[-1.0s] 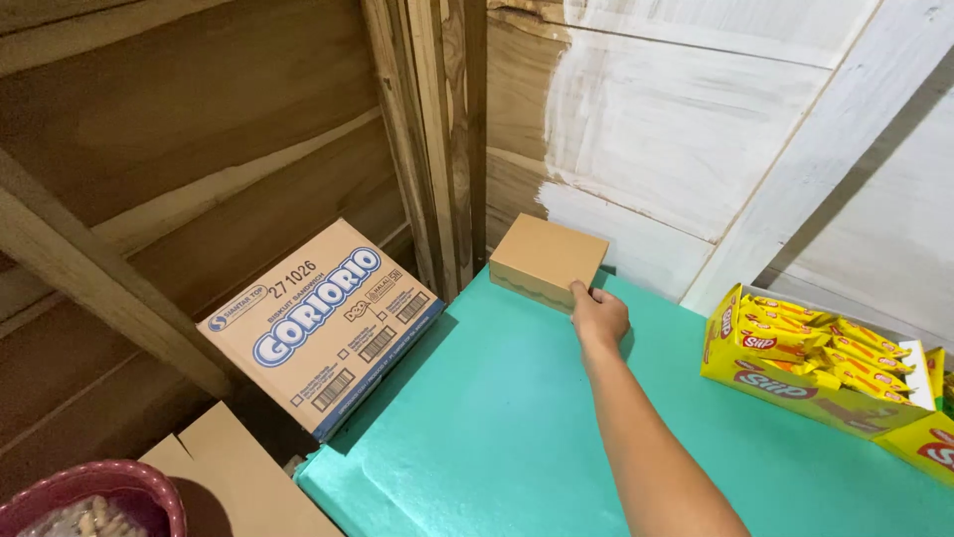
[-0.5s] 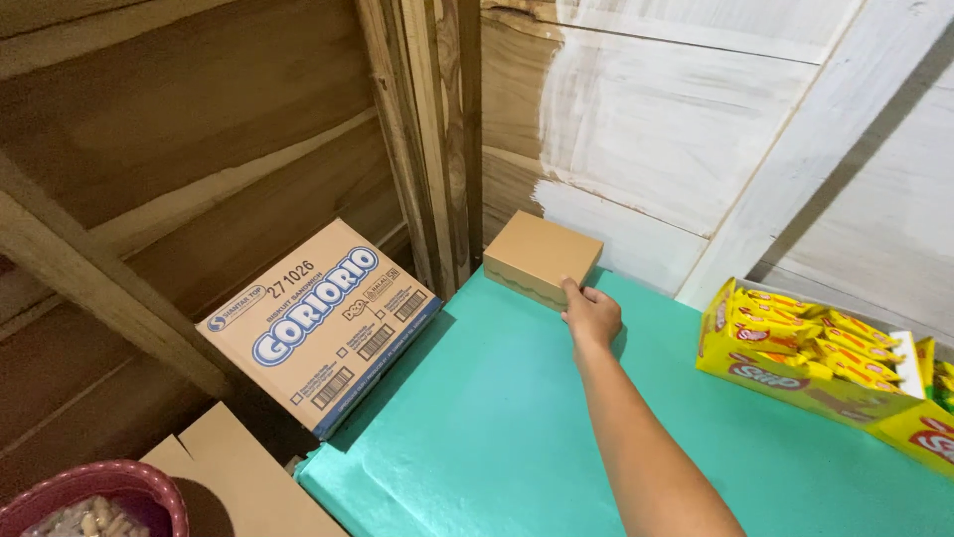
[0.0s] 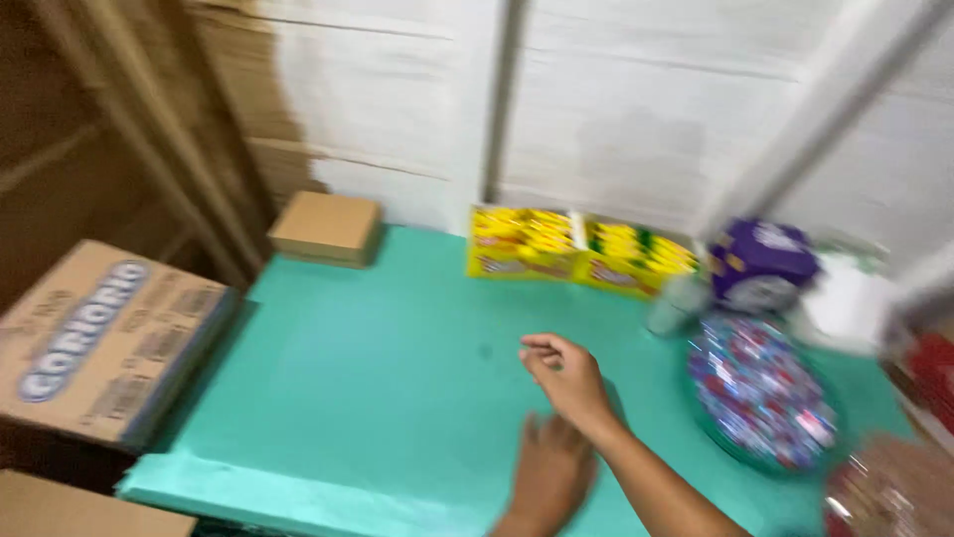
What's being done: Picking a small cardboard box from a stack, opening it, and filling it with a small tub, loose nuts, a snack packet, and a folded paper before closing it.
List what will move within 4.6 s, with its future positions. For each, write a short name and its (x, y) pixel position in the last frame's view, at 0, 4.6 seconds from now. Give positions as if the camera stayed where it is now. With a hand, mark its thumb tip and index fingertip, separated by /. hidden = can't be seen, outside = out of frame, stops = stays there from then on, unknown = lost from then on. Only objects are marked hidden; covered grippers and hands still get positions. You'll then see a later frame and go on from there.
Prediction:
right hand: (523, 350)/(521, 340) outside

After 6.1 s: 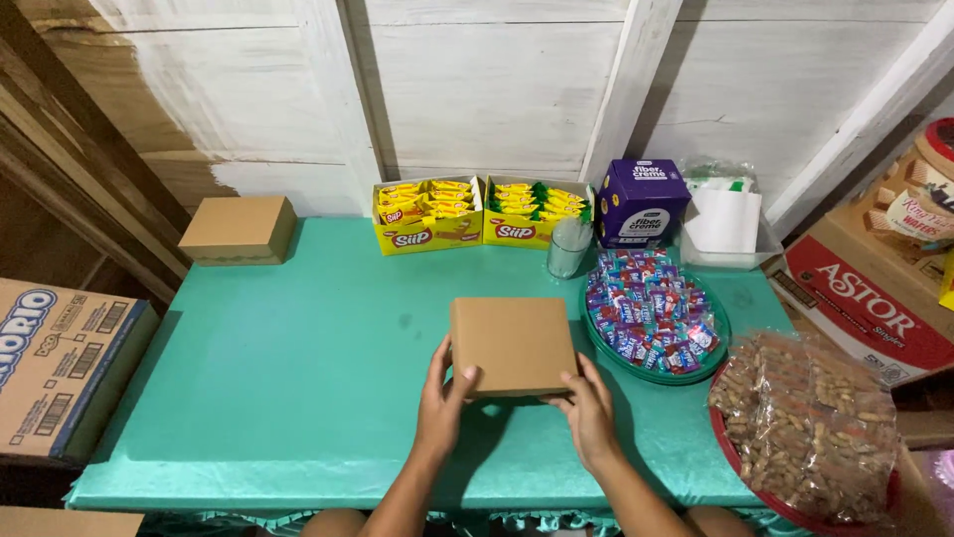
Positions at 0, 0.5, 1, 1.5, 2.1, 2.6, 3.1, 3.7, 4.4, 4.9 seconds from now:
small brown cardboard box with scalloped lid: (513, 346) (511, 370) (519, 336) (520, 340) (510, 365) (528, 348) (519, 350) (511, 370) stops
left hand: (469, 369)/(449, 337) (540, 429)/(480, 355) (461, 366)/(462, 346) (460, 364)/(466, 349) (468, 370)/(501, 365) (472, 370)/(470, 350) (466, 369)/(464, 350) (479, 381)/(460, 368) (454, 404)/(460, 371) (448, 395)/(446, 355)
right hand: (567, 375)/(572, 351) (554, 379)/(534, 376) (573, 372)/(576, 340) (566, 373)/(583, 340) (484, 418)/(530, 365) (580, 365)/(579, 341) (570, 367)/(569, 345) (539, 377)/(555, 367) (577, 414)/(572, 368) (572, 403)/(568, 345)

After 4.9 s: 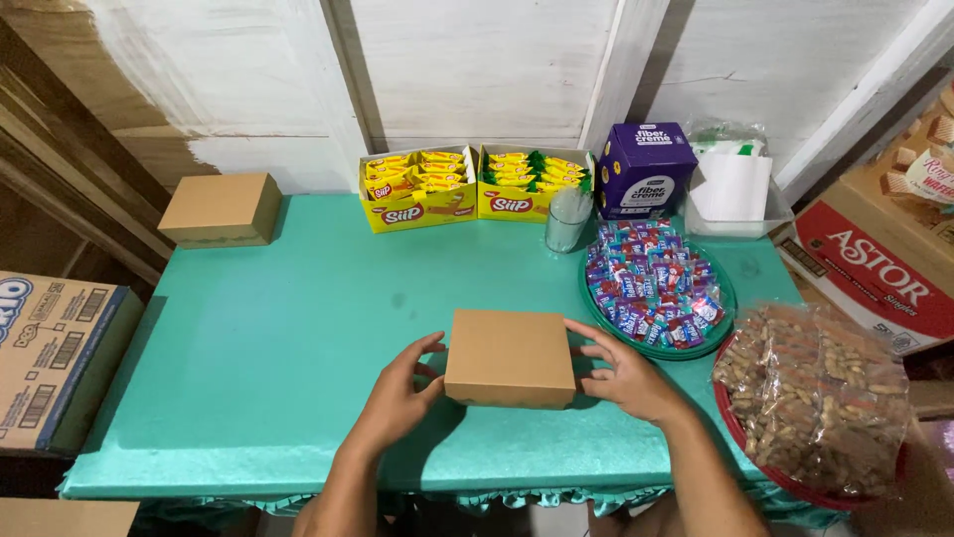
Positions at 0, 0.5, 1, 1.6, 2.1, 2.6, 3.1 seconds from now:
small brown cardboard box with scalloped lid: (510, 357) (510, 356) (509, 331) (510, 337) stops
left hand: (445, 377)/(442, 335) (450, 346)/(452, 311) (447, 286)/(465, 283) (470, 296)/(478, 303) (469, 309)/(456, 298) (455, 316)/(423, 299) (456, 364)/(454, 351)
right hand: (573, 382)/(569, 322) (570, 344)/(560, 306) (557, 280)/(546, 272) (538, 303)/(541, 295) (537, 309)/(542, 289) (544, 308)/(563, 287) (557, 364)/(560, 342)

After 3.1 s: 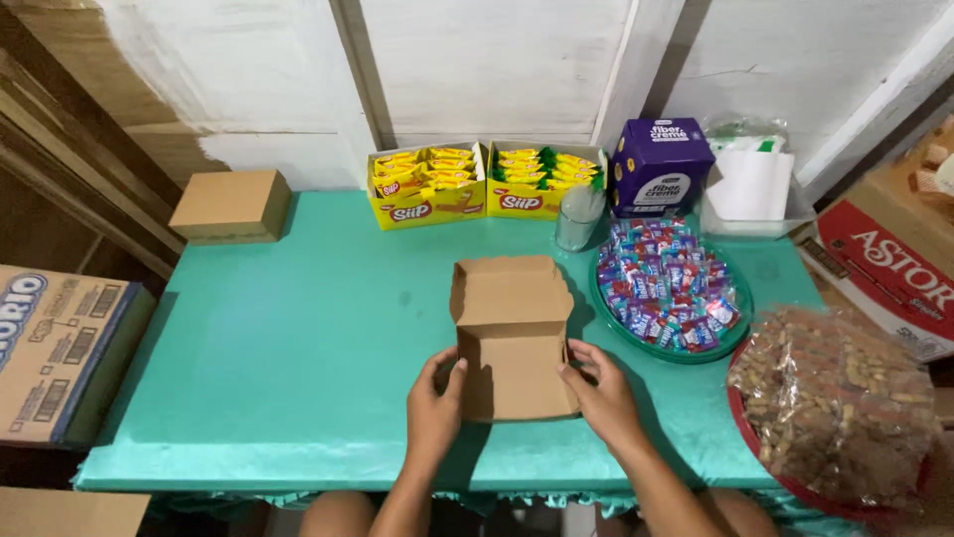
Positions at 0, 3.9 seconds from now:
small brown cardboard box with scalloped lid: (513, 340) (501, 313)
right hand: (564, 366)/(567, 343) outside

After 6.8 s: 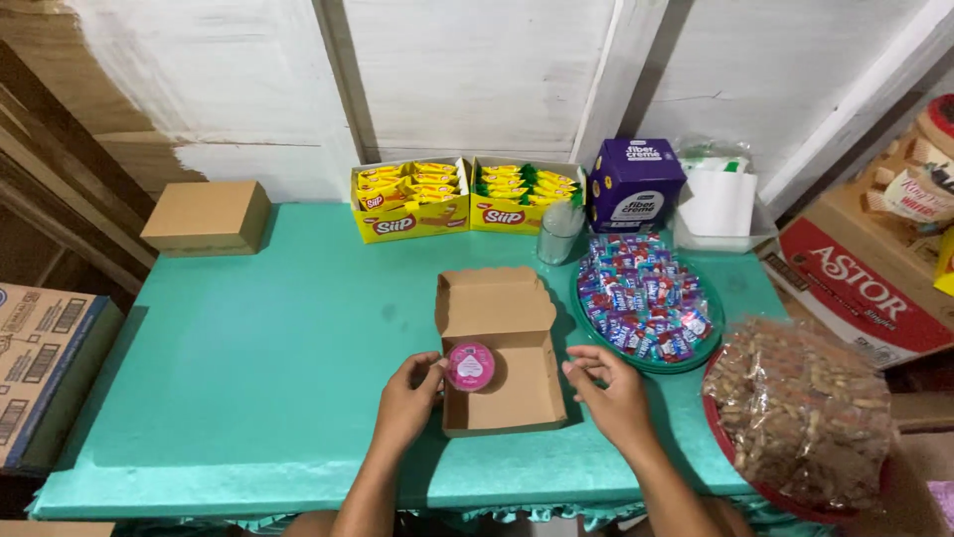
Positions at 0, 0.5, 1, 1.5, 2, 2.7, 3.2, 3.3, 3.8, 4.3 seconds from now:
clear plastic straw: hidden hidden hidden (573, 210) (595, 197) (543, 352) (545, 336) (544, 335) hidden hidden
right hand: (566, 366)/(565, 352) (560, 347)/(562, 333) (589, 199)/(588, 200) (580, 194)/(578, 197) (626, 180)/(618, 183) (575, 356)/(580, 344) (570, 356)/(577, 354) (563, 359)/(570, 359) (460, 402)/(458, 394) (443, 409)/(439, 403)

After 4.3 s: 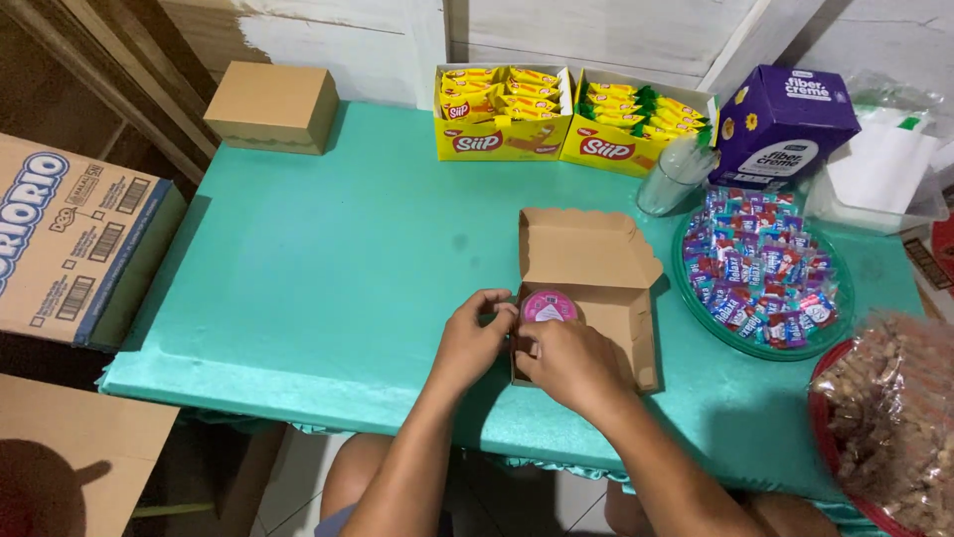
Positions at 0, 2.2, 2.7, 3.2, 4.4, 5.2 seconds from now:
small brown cardboard box with scalloped lid: (587, 298) (634, 249) (634, 249) (588, 287) (601, 297) (601, 297)
small clear bag of peanuts: hidden outside outside outside (595, 329) (595, 347)
right hand: (523, 357)/(515, 349) outside outside outside (610, 346)/(621, 309) (604, 348)/(594, 338)

